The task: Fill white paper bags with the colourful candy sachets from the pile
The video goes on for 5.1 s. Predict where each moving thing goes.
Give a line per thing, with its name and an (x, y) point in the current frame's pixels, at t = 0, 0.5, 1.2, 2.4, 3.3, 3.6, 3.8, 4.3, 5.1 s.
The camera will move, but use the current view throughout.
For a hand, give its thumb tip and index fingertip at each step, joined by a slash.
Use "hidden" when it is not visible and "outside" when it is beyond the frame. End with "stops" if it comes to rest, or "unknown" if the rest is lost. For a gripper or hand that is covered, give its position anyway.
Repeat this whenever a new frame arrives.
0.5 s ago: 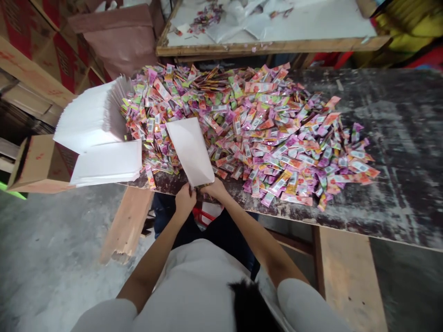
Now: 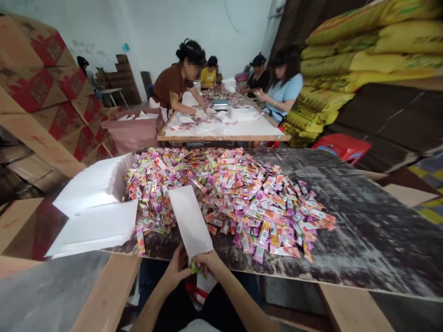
white paper bag: (190, 222) (164, 231) (192, 255) (207, 258) (201, 238) (193, 231) (192, 230) (195, 249) (196, 273)
handful of colourful candy sachets: (199, 267) (195, 286) (188, 319) (197, 292) (199, 216) (194, 223) (193, 222) (197, 244) (197, 265)
left hand: (194, 268)/(194, 251) (187, 263)/(187, 259) (189, 294)/(185, 288) (182, 295)/(182, 285) (179, 227)/(173, 210) (175, 227)/(167, 208) (176, 233)/(167, 215) (180, 248)/(174, 229) (185, 264)/(178, 237)

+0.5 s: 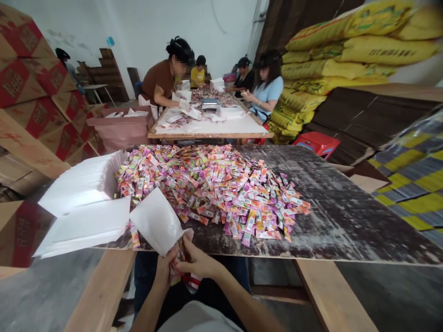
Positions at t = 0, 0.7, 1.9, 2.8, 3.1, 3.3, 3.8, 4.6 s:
white paper bag: (159, 222) (186, 244) (200, 244) (195, 224) (187, 217) (186, 217) (189, 235) (191, 255)
handful of colourful candy sachets: (190, 270) (184, 299) (192, 275) (192, 204) (188, 209) (187, 210) (190, 230) (191, 248)
left hand: (182, 250)/(181, 247) (184, 278)/(181, 274) (178, 279)/(177, 272) (174, 215)/(167, 201) (170, 214)/(162, 198) (171, 221)/(162, 205) (175, 235)/(169, 219) (181, 249)/(173, 226)

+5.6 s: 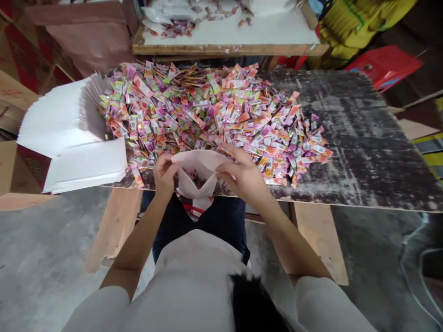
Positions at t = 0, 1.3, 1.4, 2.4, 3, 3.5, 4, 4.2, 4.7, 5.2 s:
white paper bag: (198, 175) (182, 172) (186, 169) (190, 161) (186, 161) (189, 178) (191, 188) (191, 187) (188, 95) (177, 17)
handful of colourful candy sachets: (197, 179) (187, 175) (186, 170) hidden hidden hidden hidden hidden hidden hidden
left hand: (180, 163)/(178, 164) (169, 155)/(169, 168) (173, 153)/(172, 168) (182, 157)/(178, 151) (178, 161)/(176, 159) (178, 166)/(177, 167) (177, 167)/(177, 166) (182, 174)/(177, 173) (149, 156)/(148, 154) (184, 164)/(183, 163)
right hand: (215, 174)/(213, 175) (211, 168)/(214, 158) (198, 172)/(199, 166) (195, 129)/(192, 132) (206, 170)/(207, 159) (207, 162)/(200, 164) (185, 190)/(177, 178) (186, 186)/(182, 172) (194, 100)/(196, 111) (209, 154)/(206, 154)

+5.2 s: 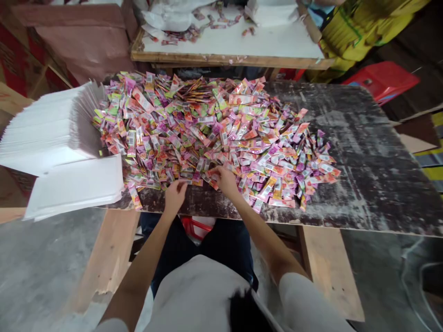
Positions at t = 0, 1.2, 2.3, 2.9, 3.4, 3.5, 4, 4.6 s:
handful of colourful candy sachets: hidden (215, 174) (228, 183) (232, 176) (213, 188) (213, 191) (223, 187) (215, 190)
small bunch of colourful candy sachets: hidden (198, 185) (173, 174) (169, 179) (197, 172) (196, 175) (190, 185) (196, 203)
left hand: (187, 183)/(186, 182) (191, 188)/(197, 180) (184, 173)/(180, 170) (178, 179)/(175, 179) (195, 171)/(198, 171) (195, 175)/(198, 172) (186, 192)/(190, 182) (190, 203)/(196, 198)
right hand: (214, 173)/(210, 172) (212, 179)/(215, 172) (225, 191)/(228, 185) (227, 177)/(225, 176) (213, 191)/(216, 189) (213, 192)/(216, 190) (224, 196)/(223, 192) (217, 192)/(217, 190)

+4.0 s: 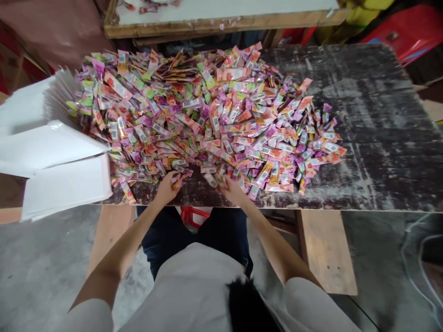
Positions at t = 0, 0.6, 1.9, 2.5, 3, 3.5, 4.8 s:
handful of colourful candy sachets: (215, 177) (207, 181) (208, 164) (199, 159) (192, 155) (194, 156) (205, 189)
small bunch of colourful candy sachets: (181, 177) (189, 195) (180, 172) (149, 176) (132, 153) hidden (156, 211)
left hand: (178, 185)/(181, 174) (182, 196)/(188, 189) (178, 174)/(180, 170) (160, 176)/(156, 175) (151, 149)/(144, 148) unknown
right hand: (217, 187)/(216, 182) (209, 183)/(209, 181) (214, 164)/(214, 161) unknown

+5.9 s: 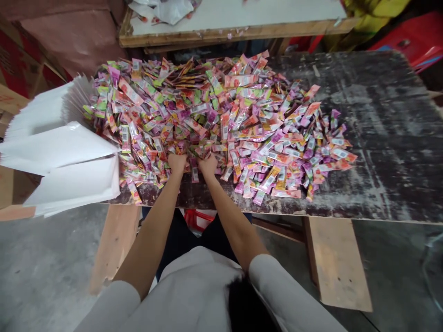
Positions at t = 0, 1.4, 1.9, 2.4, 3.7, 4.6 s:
handful of colourful candy sachets: (204, 151) (214, 155) (198, 177) (209, 182) (235, 184) (209, 183)
small bunch of colourful candy sachets: (178, 149) (165, 153) (186, 176) hidden hidden hidden
left hand: (188, 155)/(182, 155) (177, 156)/(174, 156) unknown
right hand: (198, 157)/(202, 155) (198, 161)/(204, 156) (184, 199)/(187, 178) (199, 194)/(211, 195) (224, 193)/(229, 190) (212, 190)/(213, 177)

